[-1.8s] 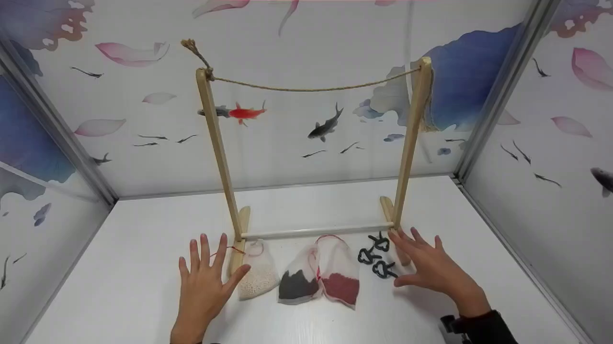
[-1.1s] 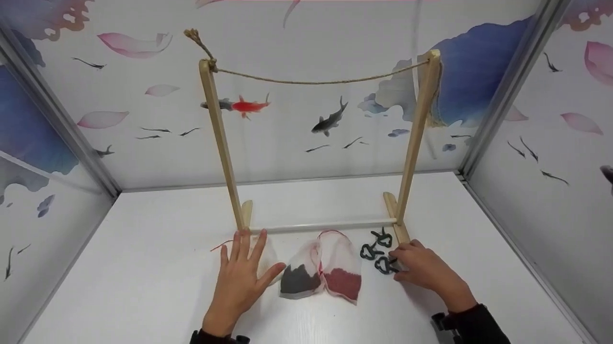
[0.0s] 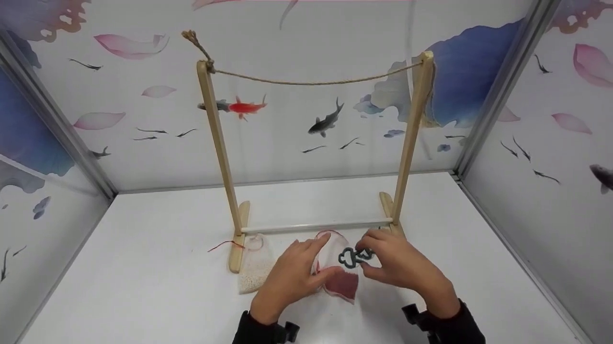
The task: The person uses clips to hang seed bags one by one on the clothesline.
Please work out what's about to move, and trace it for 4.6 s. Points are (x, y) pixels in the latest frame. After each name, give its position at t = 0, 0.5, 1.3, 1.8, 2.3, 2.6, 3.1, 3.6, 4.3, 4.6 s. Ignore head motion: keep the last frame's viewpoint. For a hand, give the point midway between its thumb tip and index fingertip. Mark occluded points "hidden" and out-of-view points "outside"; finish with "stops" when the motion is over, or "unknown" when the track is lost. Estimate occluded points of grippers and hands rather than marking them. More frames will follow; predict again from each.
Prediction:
dark green plastic clip: (350, 258) (343, 269) (340, 264) (333, 251) (338, 255) (339, 255) (340, 254) (355, 244) (365, 238) (371, 237)
left hand: (339, 252) (346, 270) (344, 264) (337, 254) (342, 255) (344, 257) (344, 256) (339, 255) (329, 251) (330, 243)
right hand: (365, 259) (356, 269) (353, 264) (351, 253) (352, 257) (352, 256) (353, 256) (364, 247) (373, 243) (379, 243)

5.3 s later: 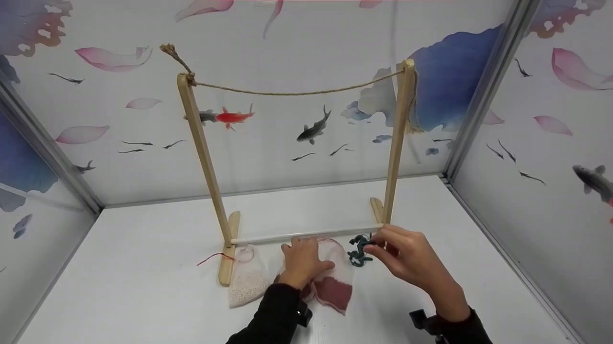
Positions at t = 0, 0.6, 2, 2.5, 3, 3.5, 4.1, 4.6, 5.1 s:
mesh bag of red seeds: (334, 279) (333, 279) (333, 227) (350, 191) (340, 164) (339, 154) (350, 129) (352, 121) (357, 123)
mesh bag of black seeds: (306, 291) (306, 291) (306, 291) (299, 289) (307, 267) (314, 264) stops
dark green plastic clip: (361, 246) (361, 246) (374, 223) (380, 183) (378, 157) (377, 148) (389, 79) (385, 81) (371, 94)
left hand: (330, 259) (328, 263) (331, 212) (344, 171) (338, 155) (338, 140) (348, 120) (346, 109) (351, 110)
right hand: (372, 251) (370, 251) (386, 232) (395, 191) (393, 164) (393, 154) (404, 87) (399, 84) (386, 90)

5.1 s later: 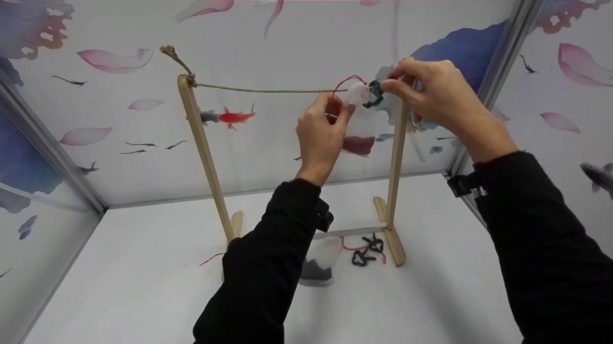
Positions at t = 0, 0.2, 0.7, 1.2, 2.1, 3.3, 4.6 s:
mesh bag of red seeds: (359, 122) (368, 125) (373, 132) (363, 130) stops
dark green plastic clip: (374, 244) (374, 244) (374, 244) (374, 244) (374, 244) (372, 253) (340, 248)
left hand: (353, 109) (360, 113) (360, 132) (349, 146) (323, 210) (330, 254) (341, 251)
right hand: (388, 89) (386, 91) (382, 94) (390, 123) (375, 213) (383, 245) (356, 243)

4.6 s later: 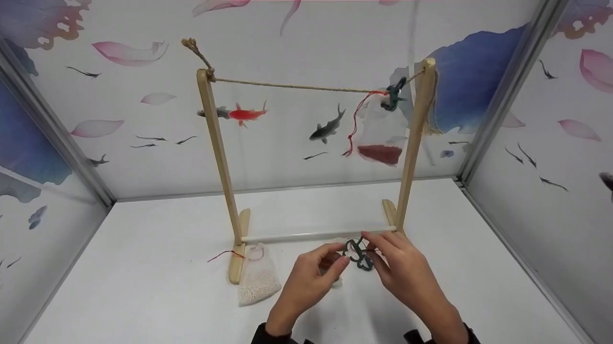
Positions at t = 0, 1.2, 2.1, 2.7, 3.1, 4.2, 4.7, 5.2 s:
mesh bag of black seeds: (334, 270) (334, 270) (334, 270) (327, 264) (327, 265) (328, 293) (319, 277) (314, 251)
dark green plastic clip: (355, 250) (348, 262) (359, 252) (370, 237) (370, 238) (369, 240) (371, 237) (369, 224)
left hand: (353, 252) (341, 263) (334, 250) (319, 256) (320, 261) (328, 281) (321, 260) (317, 245)
right hand: (369, 246) (356, 267) (371, 258) (384, 242) (384, 243) (382, 246) (384, 242) (383, 227)

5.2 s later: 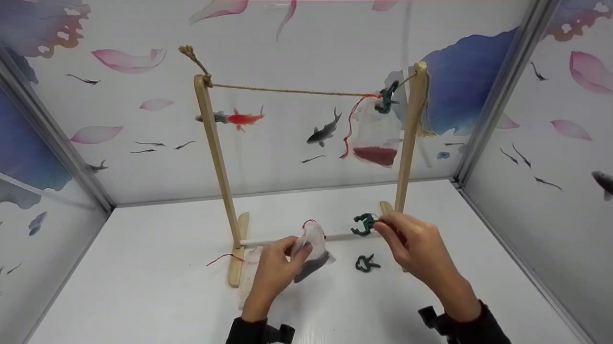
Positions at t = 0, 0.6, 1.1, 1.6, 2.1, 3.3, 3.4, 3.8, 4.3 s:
mesh bag of black seeds: (311, 252) (302, 179) (300, 145) (306, 138) (320, 135) (334, 140) stops
dark green plastic clip: (364, 225) (354, 137) (355, 94) (354, 93) (346, 106) (338, 109) stops
left hand: (315, 247) (303, 176) (298, 137) (304, 131) (318, 127) (338, 132) (336, 133) (328, 130) (310, 141)
right hand: (379, 228) (372, 144) (372, 102) (370, 94) (362, 104) (351, 104) (350, 104) (354, 103) (368, 127)

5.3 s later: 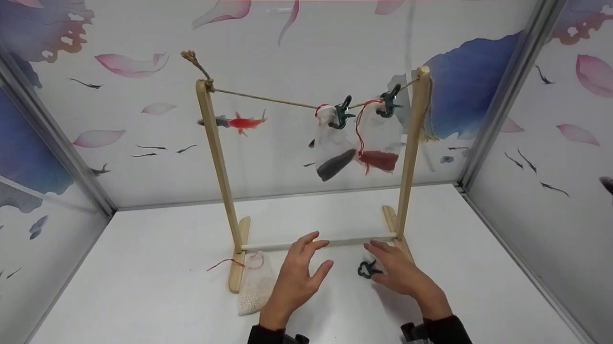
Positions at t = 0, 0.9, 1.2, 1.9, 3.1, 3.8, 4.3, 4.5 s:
dark green plastic clip: (368, 269) (364, 272) (353, 274) (338, 274) (338, 259) (343, 256) stops
left hand: (335, 252) (342, 278) (344, 274) (348, 276) (345, 259) (335, 254) (286, 240) (267, 245)
right hand: (374, 259) (374, 274) (365, 271) (351, 272) (352, 260) (357, 257) stops

